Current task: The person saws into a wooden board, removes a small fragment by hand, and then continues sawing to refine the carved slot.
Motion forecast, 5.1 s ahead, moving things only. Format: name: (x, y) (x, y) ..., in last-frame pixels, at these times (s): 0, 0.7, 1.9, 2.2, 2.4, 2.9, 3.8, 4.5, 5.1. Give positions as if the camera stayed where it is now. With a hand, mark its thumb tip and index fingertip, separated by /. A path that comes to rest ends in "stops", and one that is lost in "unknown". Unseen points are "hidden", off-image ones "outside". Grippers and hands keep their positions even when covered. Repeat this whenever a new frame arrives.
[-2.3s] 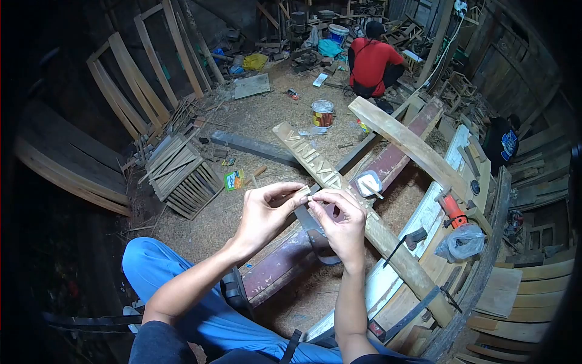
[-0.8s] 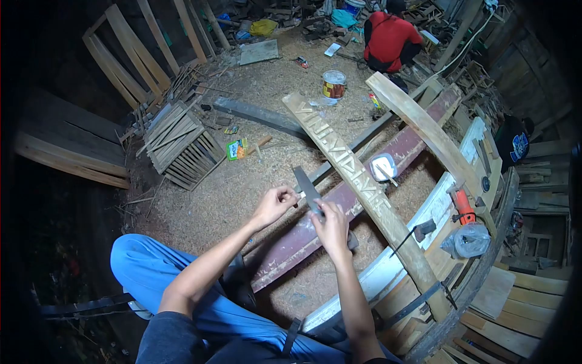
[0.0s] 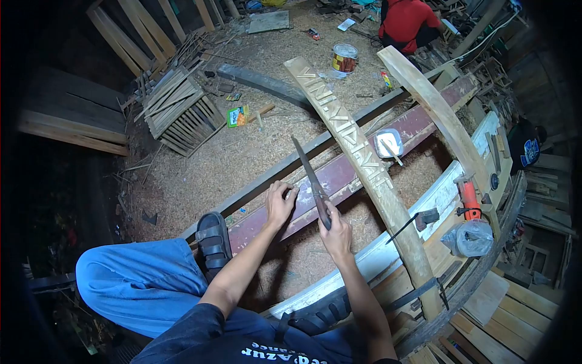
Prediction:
hand saw with narrow blade: (314, 184) (301, 197) (303, 189) (301, 192) (302, 191) (302, 192) (304, 191) (303, 192) (306, 197)
thin pale wood strip: (290, 190) (290, 192) (297, 183) stops
right hand: (320, 219)/(328, 197) (307, 231)/(315, 215) (306, 222)/(314, 215) (304, 222)/(312, 219) (304, 222)/(313, 217) (301, 221)/(310, 220) (305, 219)/(314, 216) stops

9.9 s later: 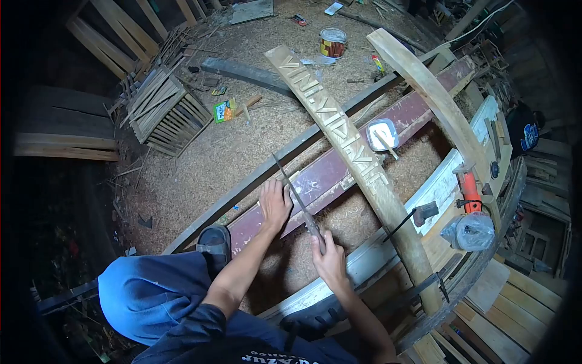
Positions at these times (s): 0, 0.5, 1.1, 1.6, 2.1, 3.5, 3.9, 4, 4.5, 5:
left hand: (286, 185)/(282, 184) (290, 189)/(286, 185) (283, 175)/(277, 174) (281, 177)/(276, 169) (280, 178)/(272, 165) (280, 177)/(270, 164) (280, 176)/(270, 162) (280, 178)/(270, 163) (281, 176)/(272, 163) (281, 180)/(277, 174)

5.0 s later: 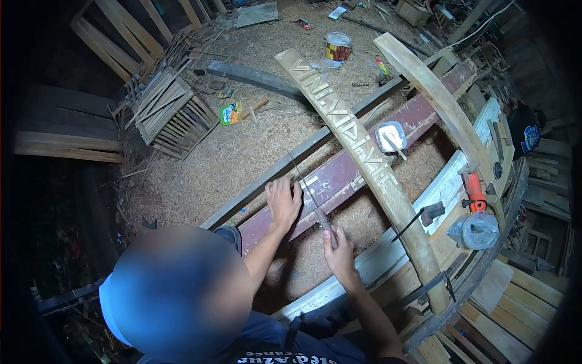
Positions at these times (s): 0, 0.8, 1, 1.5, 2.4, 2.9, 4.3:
hand saw with narrow blade: (316, 205) (325, 218) (325, 213) (331, 210) (317, 203) (316, 201) (310, 198)
thin pale wood strip: (301, 185) (313, 202) (313, 198) (313, 198) (304, 188) (299, 192) (301, 185)
left hand: (294, 181)/(289, 175) (307, 206)/(308, 199) (310, 203)/(310, 197) (308, 205)/(310, 195) (299, 186)/(297, 185) (274, 181)/(275, 181) (300, 189)/(299, 182)
right hand: (325, 231)/(330, 230) (335, 246)/(340, 245) (336, 242)/(340, 240) (341, 242)/(345, 237) (326, 226)/(330, 222) (325, 226)/(329, 227) (318, 224)/(324, 221)

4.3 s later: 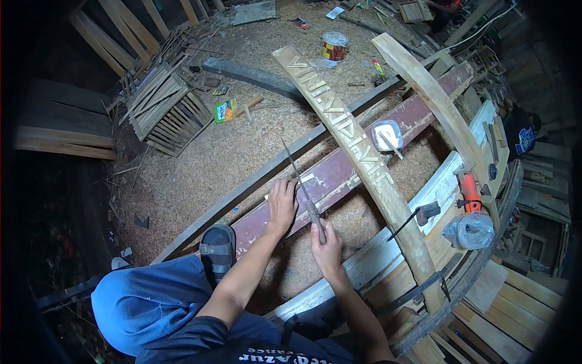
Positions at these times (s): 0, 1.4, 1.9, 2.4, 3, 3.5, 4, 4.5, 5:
right hand: (314, 223)/(319, 219) (317, 224)/(321, 222) (327, 227)/(330, 225) (322, 225)/(326, 221) (322, 224)/(327, 222) (325, 224)/(329, 223) (322, 218)/(327, 221) (329, 218)/(336, 219) (324, 209)/(332, 207)

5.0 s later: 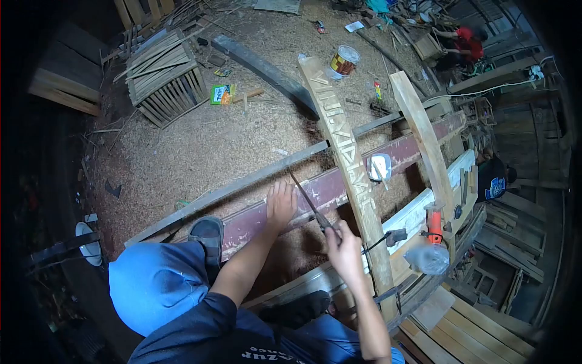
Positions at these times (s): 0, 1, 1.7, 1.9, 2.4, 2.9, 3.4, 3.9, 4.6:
right hand: (330, 227)/(334, 225) (324, 217)/(328, 213) (336, 224)/(339, 225) (331, 218)/(335, 218) (329, 219)/(332, 222) (330, 220)/(333, 221) (326, 224)/(330, 225) (330, 227)/(334, 228) (329, 224)/(334, 223)

